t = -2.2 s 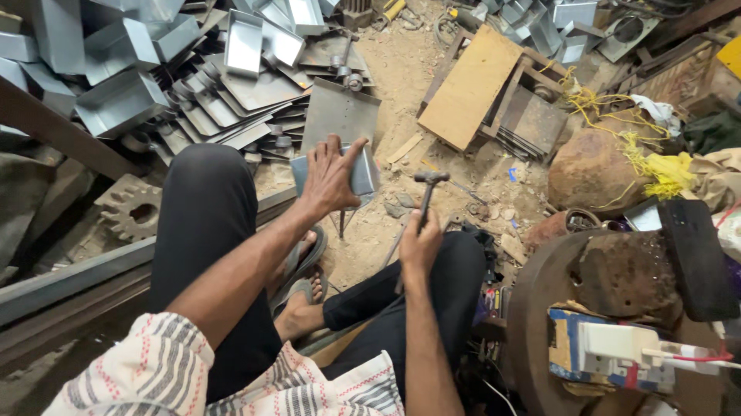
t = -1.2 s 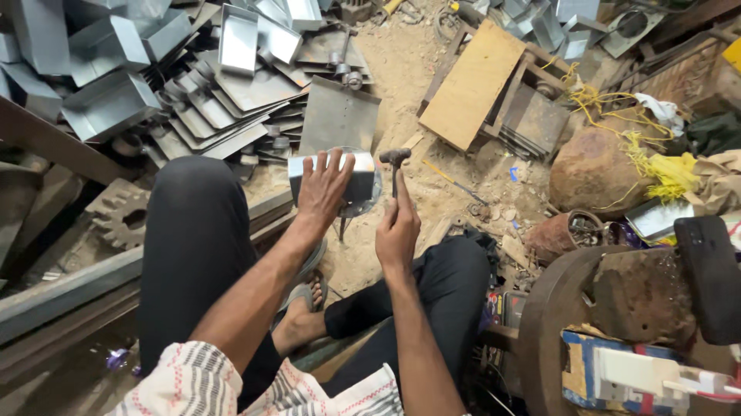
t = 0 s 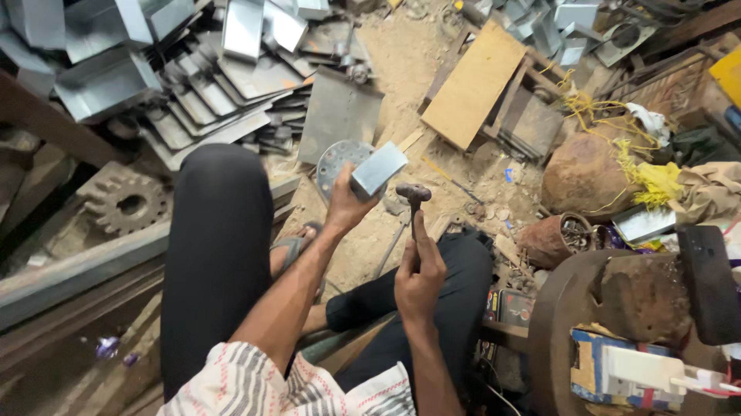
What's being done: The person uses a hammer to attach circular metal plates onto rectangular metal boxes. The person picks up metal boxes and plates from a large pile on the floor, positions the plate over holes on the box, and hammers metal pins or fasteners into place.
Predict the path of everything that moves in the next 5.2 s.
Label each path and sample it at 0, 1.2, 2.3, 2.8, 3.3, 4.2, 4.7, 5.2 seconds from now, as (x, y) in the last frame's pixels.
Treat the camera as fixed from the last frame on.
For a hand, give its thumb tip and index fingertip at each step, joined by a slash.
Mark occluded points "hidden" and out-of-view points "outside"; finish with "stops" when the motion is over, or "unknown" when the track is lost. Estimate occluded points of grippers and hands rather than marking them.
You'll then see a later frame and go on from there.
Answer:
rectangular sheet metal box: (376, 171) (383, 182) (390, 181) (380, 176) (358, 185) (384, 210) (386, 213) (403, 149)
ball-peen hammer: (415, 222) (411, 196) (429, 219) (425, 223) (420, 226) (427, 221) (426, 217) (412, 223)
left hand: (382, 190)/(362, 170) (377, 195)/(374, 185) (380, 197)/(378, 185) (386, 198)/(378, 172) (339, 159)/(348, 163) (340, 230)/(385, 168) (351, 236)/(398, 178) (392, 197)/(406, 138)
right hand: (411, 241)/(421, 211) (406, 218)/(413, 183) (419, 224)/(428, 208) (414, 222)/(409, 222) (413, 218)/(411, 220) (410, 217)/(409, 217) (410, 214)/(408, 216) (425, 213)/(396, 221)

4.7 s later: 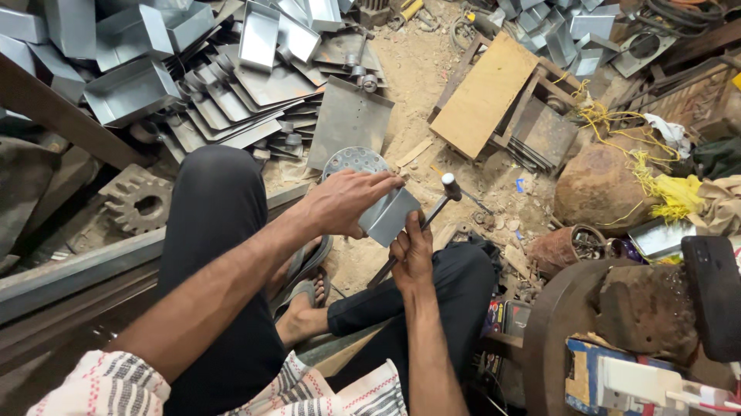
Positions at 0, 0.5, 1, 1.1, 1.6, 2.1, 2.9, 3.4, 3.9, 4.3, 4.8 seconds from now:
rectangular sheet metal box: (389, 213) (404, 148) (400, 132) (395, 142) (392, 185) (394, 190) (382, 209) (353, 191) (357, 183) (357, 182) (351, 182)
ball-peen hammer: (430, 217) (416, 223) (410, 224) (411, 224) (426, 215) (437, 212) (450, 210) (417, 215) (428, 213) (445, 250) (399, 217)
left hand: (354, 234)/(401, 178) (394, 195)/(406, 137) (406, 183)/(411, 135) (404, 187)/(395, 125) (383, 218)/(378, 154) (387, 226)/(386, 162) (388, 223)/(390, 177) (363, 209)/(355, 179) (357, 205)/(352, 181) stops
right hand: (413, 214)/(412, 216) (429, 213)/(400, 221) (405, 213)/(393, 221) (405, 212)/(391, 219) (429, 211)/(410, 206) (418, 209)/(419, 203) (437, 215)/(437, 209) (413, 215)/(404, 214) (413, 217)/(409, 215) (432, 239)/(428, 235) (395, 227)/(393, 228)

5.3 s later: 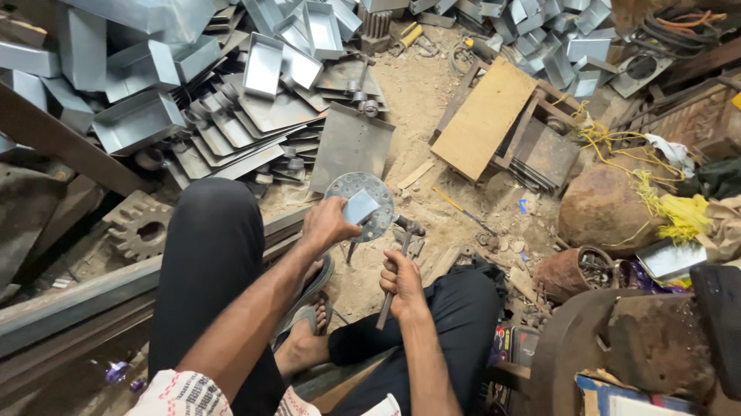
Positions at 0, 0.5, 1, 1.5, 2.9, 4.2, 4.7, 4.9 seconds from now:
rectangular sheet metal box: (353, 210) (358, 210) (359, 210) (359, 210) (360, 213) (365, 169) stops
ball-peen hammer: (402, 254) (401, 252) (402, 249) (396, 249) (395, 236) (439, 229) (403, 237) (429, 219)
left hand: (357, 230)/(348, 207) (359, 233)/(349, 204) (360, 232)/(349, 203) (360, 233)/(350, 204) (365, 235)/(355, 211) (376, 197)/(370, 197) (376, 196)/(374, 189) (375, 197)/(373, 191)
right hand: (388, 252)/(395, 254) (386, 255)/(393, 254) (385, 255)/(393, 255) (379, 255)/(387, 255) (395, 252)/(399, 225) (427, 251)/(448, 223) (400, 252)/(400, 216) (418, 246)/(432, 213)

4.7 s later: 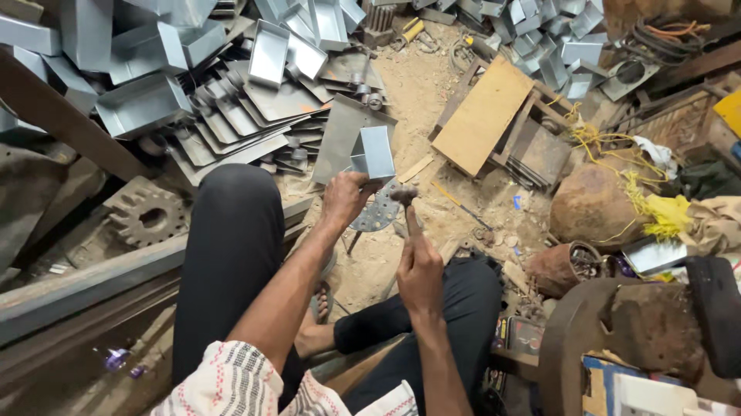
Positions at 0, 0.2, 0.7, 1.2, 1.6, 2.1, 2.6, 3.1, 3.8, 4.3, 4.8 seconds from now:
rectangular sheet metal box: (372, 157) (371, 157) (370, 156) (364, 159) (356, 211) (358, 203) (359, 204) (360, 202) (366, 228) (378, 233) (380, 234)
ball-peen hammer: (410, 224) (439, 206) (406, 230) (412, 237) (420, 234) (428, 226) (418, 233) (400, 227) (412, 239) (429, 239) (426, 236)
left hand: (381, 185)/(378, 179) (380, 186)/(377, 181) (375, 186)/(375, 179) (373, 174)/(368, 170) (385, 195)/(377, 191) (367, 225)/(354, 205) (366, 224)/(356, 208) (363, 220)/(352, 205) (389, 200)/(378, 203) (381, 193)/(380, 209) (408, 219)/(397, 223)
right hand: (406, 239)/(408, 203) (425, 232)/(443, 200) (399, 244)/(404, 212) (402, 248)/(410, 219) (417, 243)/(431, 218) (422, 240)/(429, 225) (414, 243)/(413, 241) (403, 241)/(403, 239) (400, 233)/(397, 239) (405, 237)/(420, 240) (399, 237)/(414, 239)

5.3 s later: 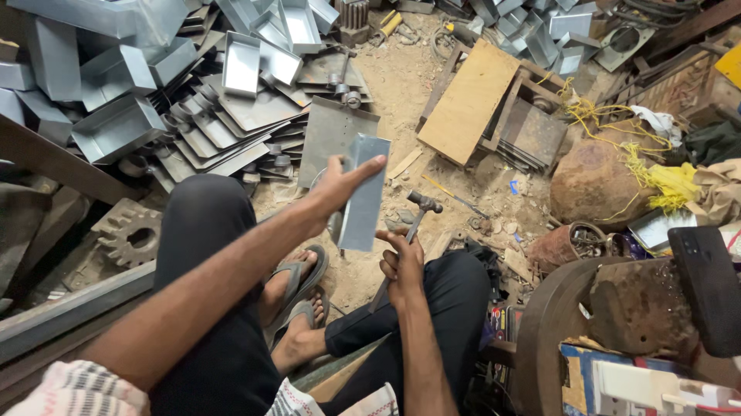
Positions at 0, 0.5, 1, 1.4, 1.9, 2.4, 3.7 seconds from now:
rectangular sheet metal box: (362, 192) (335, 186) (347, 192) stops
ball-peen hammer: (412, 231) (406, 234) (394, 238) stops
left hand: (379, 162)/(354, 170) (356, 157)/(319, 159) (374, 173)/(325, 154) (372, 176)/(324, 159) (374, 177)/(327, 157) (376, 178)/(331, 162) (377, 178)/(333, 161)
right hand: (391, 236)/(398, 229) (390, 234)/(396, 236) (377, 242)/(381, 240) stops

